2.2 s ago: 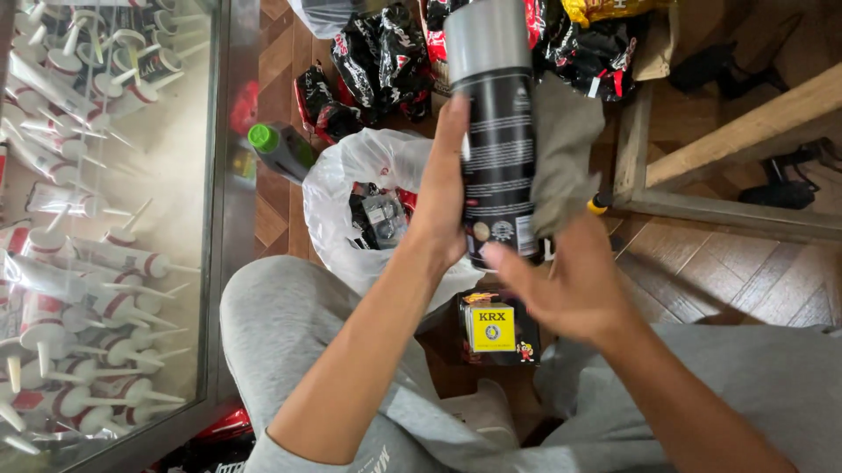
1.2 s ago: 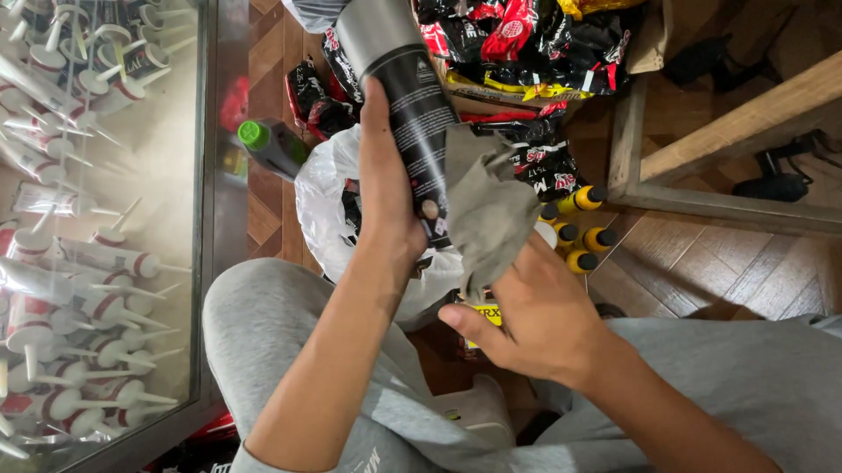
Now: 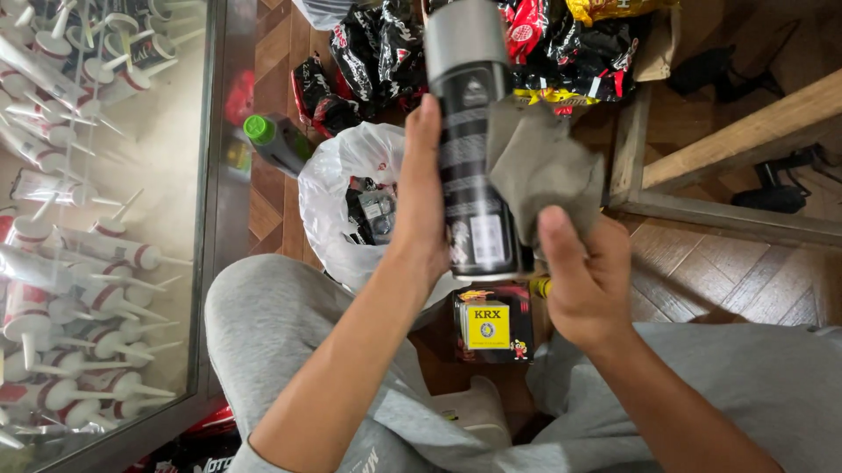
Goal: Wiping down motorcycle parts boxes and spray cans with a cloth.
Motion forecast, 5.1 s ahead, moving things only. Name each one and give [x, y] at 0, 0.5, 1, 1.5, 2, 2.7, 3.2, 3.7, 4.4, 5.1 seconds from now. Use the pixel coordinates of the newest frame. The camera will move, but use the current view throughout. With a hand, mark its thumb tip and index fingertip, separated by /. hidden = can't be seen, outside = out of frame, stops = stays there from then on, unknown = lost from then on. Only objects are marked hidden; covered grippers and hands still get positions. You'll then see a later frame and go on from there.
black spray paint can with silver cap: [474, 142] [538, 204] [465, 143] [542, 198] [454, 124] [515, 180] [534, 185] [544, 190] [582, 240] [462, 106]
grey-brown cloth: [546, 171] [646, 95] [501, 195] [636, 122] [532, 221] [584, 185] [582, 163] [617, 162] [709, 110] [550, 229]
left hand: [425, 103]/[460, 116] [530, 160]/[540, 148] [434, 111]/[484, 119] [526, 162]/[536, 148] [420, 100]/[461, 105] [480, 150]/[513, 163] [484, 147]/[510, 153] [506, 166]/[548, 173] [558, 201]/[588, 185] [412, 85]/[452, 73]
right hand: [555, 218]/[551, 256] [603, 166]/[599, 164] [500, 264]/[484, 211] [586, 176]/[565, 157] [496, 299]/[502, 264] [556, 225]/[537, 210] [532, 239]/[550, 212] [580, 209]/[564, 192] [639, 179]/[643, 149] [520, 275]/[520, 284]

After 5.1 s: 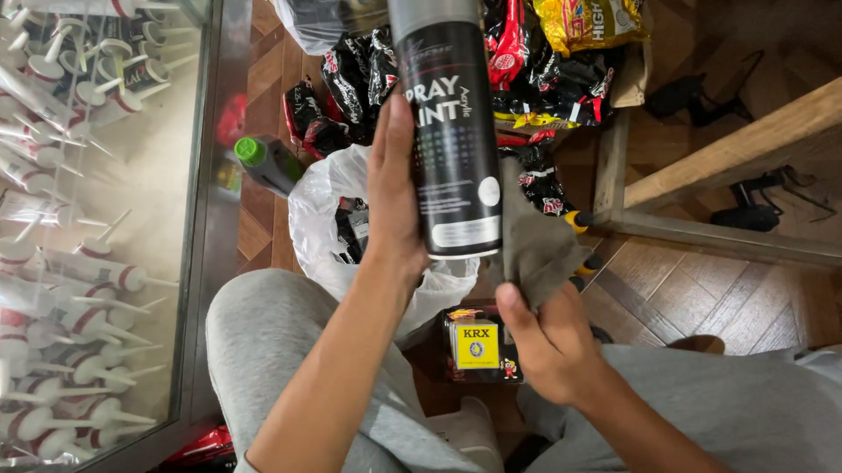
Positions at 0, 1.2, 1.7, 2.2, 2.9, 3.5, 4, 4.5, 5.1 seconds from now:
black spray paint can with silver cap: [451, 125] [461, 137] [552, 247] [468, 163] [547, 251] [436, 154] [537, 251] [452, 166] [537, 237]
grey-brown cloth: [535, 243] [527, 234] [647, 152] [541, 235] [629, 137] [512, 240] [614, 140] [526, 236] [604, 167]
left hand: [403, 104]/[441, 93] [438, 133]/[455, 130] [541, 221]/[564, 223] [432, 139]/[446, 121] [524, 202]/[553, 194] [399, 116]/[434, 121] [518, 197]/[526, 190] [412, 133]/[450, 143] [510, 194]/[529, 192]
right hand: [507, 288]/[507, 296] [498, 285]/[504, 283] [608, 193]/[586, 180] [505, 268]/[499, 243] [596, 187]/[575, 175] [479, 301]/[481, 290] [581, 193]/[567, 162] [506, 276]/[490, 243] [575, 206]/[542, 199]

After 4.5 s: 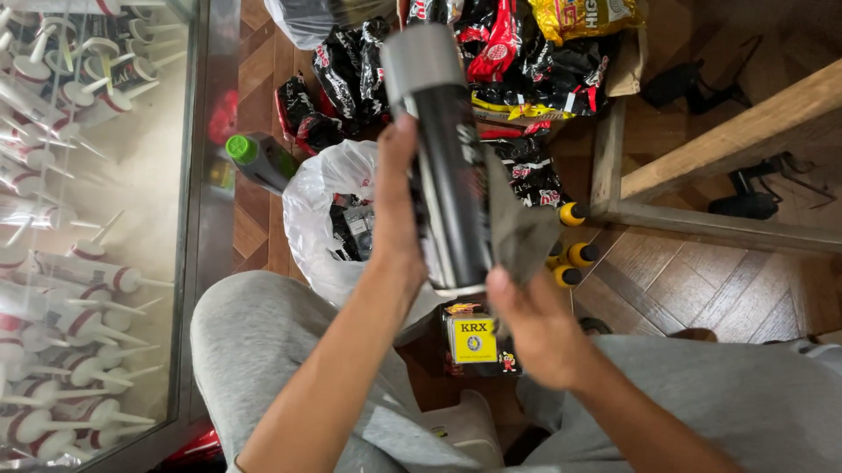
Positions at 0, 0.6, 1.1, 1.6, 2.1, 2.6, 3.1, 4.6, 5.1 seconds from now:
black spray paint can with silver cap: [445, 160] [531, 231] [449, 154] [521, 208] [478, 174] [497, 191] [499, 206] [532, 162] [494, 131]
grey-brown cloth: [520, 230] [598, 160] [528, 236] [582, 173] [548, 217] [557, 190] [566, 200] [503, 296] [510, 274]
left hand: [404, 127]/[442, 137] [503, 188]/[523, 186] [401, 126]/[462, 139] [487, 170]/[517, 159] [429, 153]/[482, 164] [489, 167]/[476, 132] [478, 175]/[495, 154] [554, 225]/[458, 108] [526, 197]/[422, 84]
right hand: [501, 270]/[485, 238] [569, 199]/[536, 193] [505, 267]/[470, 266] [547, 224]/[517, 197] [530, 238]/[501, 216] [524, 247]/[503, 216] [551, 220]/[514, 211] [528, 212]/[488, 203] [521, 207]/[495, 216]

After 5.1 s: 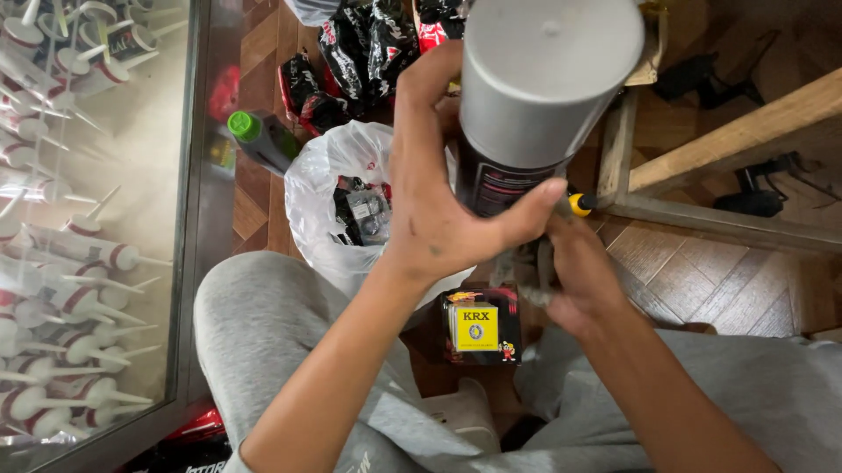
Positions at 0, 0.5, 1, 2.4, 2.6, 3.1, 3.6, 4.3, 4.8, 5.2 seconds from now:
black spray paint can with silver cap: [529, 112] [526, 152] [566, 261] hidden hidden hidden hidden [476, 273] stops
black spray paint can with silver cap: hidden [522, 246] [522, 246] [522, 246] [537, 247] [549, 246] [503, 181] [469, 136] [469, 120] [550, 202]
grey-brown cloth: [526, 267] [566, 223] [707, 158] [721, 162] [720, 165] [717, 159] [607, 173] [536, 164] [519, 170] [641, 109]
left hand: [558, 184]/[453, 59] [546, 194]/[500, 85] [560, 301]/[562, 216] [534, 279]/[528, 236] [529, 264]/[541, 226] [558, 273]/[561, 222] [514, 127]/[508, 69] [461, 122]/[432, 86] [449, 108]/[454, 78] [552, 191]/[542, 135]
right hand: [541, 197]/[512, 206] [573, 184]/[558, 187] [797, 123]/[735, 97] [818, 125]/[767, 96] [817, 125]/[770, 99] [810, 122]/[758, 96] [640, 141]/[604, 144] [513, 174]/[492, 186] [472, 251]/[489, 236] [602, 168]/[564, 174]

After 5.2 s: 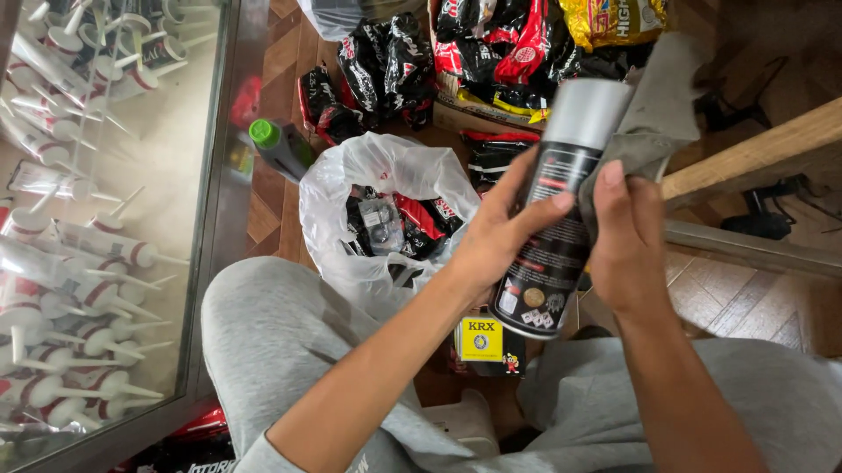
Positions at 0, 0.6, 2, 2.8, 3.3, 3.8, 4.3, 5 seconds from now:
black spray paint can with silver cap: [559, 210] [456, 105] [611, 129] [493, 83] [594, 156] [467, 93] [589, 188] [512, 113]
grey-brown cloth: [651, 125] [516, 200] [705, 30] [549, 182] [655, 126] [531, 182] [657, 114] [554, 175]
left hand: [565, 198]/[555, 146] [435, 99]/[432, 82] [579, 103]/[605, 87] [463, 70]/[460, 55] [536, 137]/[571, 139] [431, 87]/[480, 83] [551, 164]/[605, 187] [464, 101]/[503, 97]
right hand: [613, 178]/[575, 184] [487, 287]/[505, 252] [631, 112]/[646, 64] [497, 270]/[505, 255] [635, 155]/[615, 128] [496, 266]/[505, 228] [652, 146]/[615, 132] [507, 258]/[516, 199]

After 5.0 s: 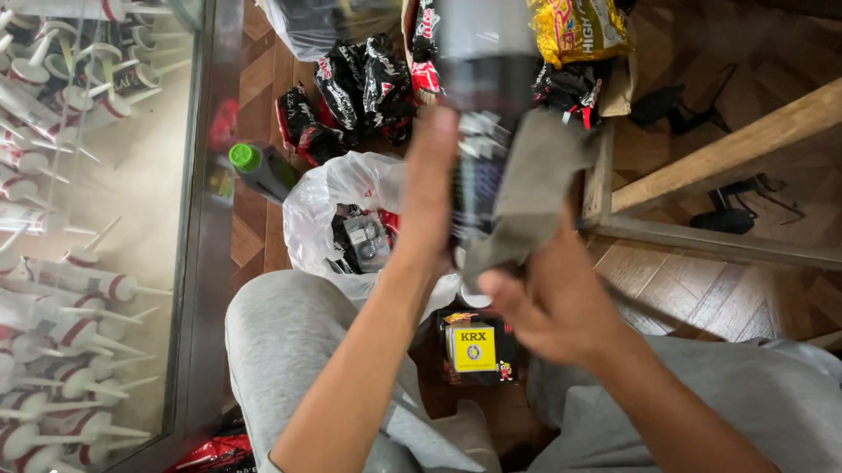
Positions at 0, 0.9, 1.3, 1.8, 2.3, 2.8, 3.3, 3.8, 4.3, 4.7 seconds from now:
black spray paint can with silver cap: [487, 129] [467, 126] [564, 210] [495, 142] [552, 178] [515, 155] [514, 118] [507, 120] [585, 231] [558, 265]
grey-brown cloth: [533, 191] [522, 239] [652, 140] [547, 222] [620, 158] [554, 221] [510, 282] [616, 218] [777, 188] [814, 217]
left hand: [437, 118]/[476, 111] [405, 104]/[418, 62] [552, 184]/[557, 142] [448, 124]/[485, 123] [507, 146]/[540, 147] [495, 146]/[505, 135] [550, 171]/[453, 87] [510, 136]/[486, 94] [589, 274]/[582, 202] [546, 294]/[561, 237]
right hand: [490, 278]/[495, 215] [492, 297]/[487, 248] [598, 209]/[612, 158] [522, 267]/[514, 245] [545, 234]/[570, 159] [559, 219]/[529, 212] [539, 219]/[502, 216] [639, 176]/[620, 175] outside/[801, 160] outside

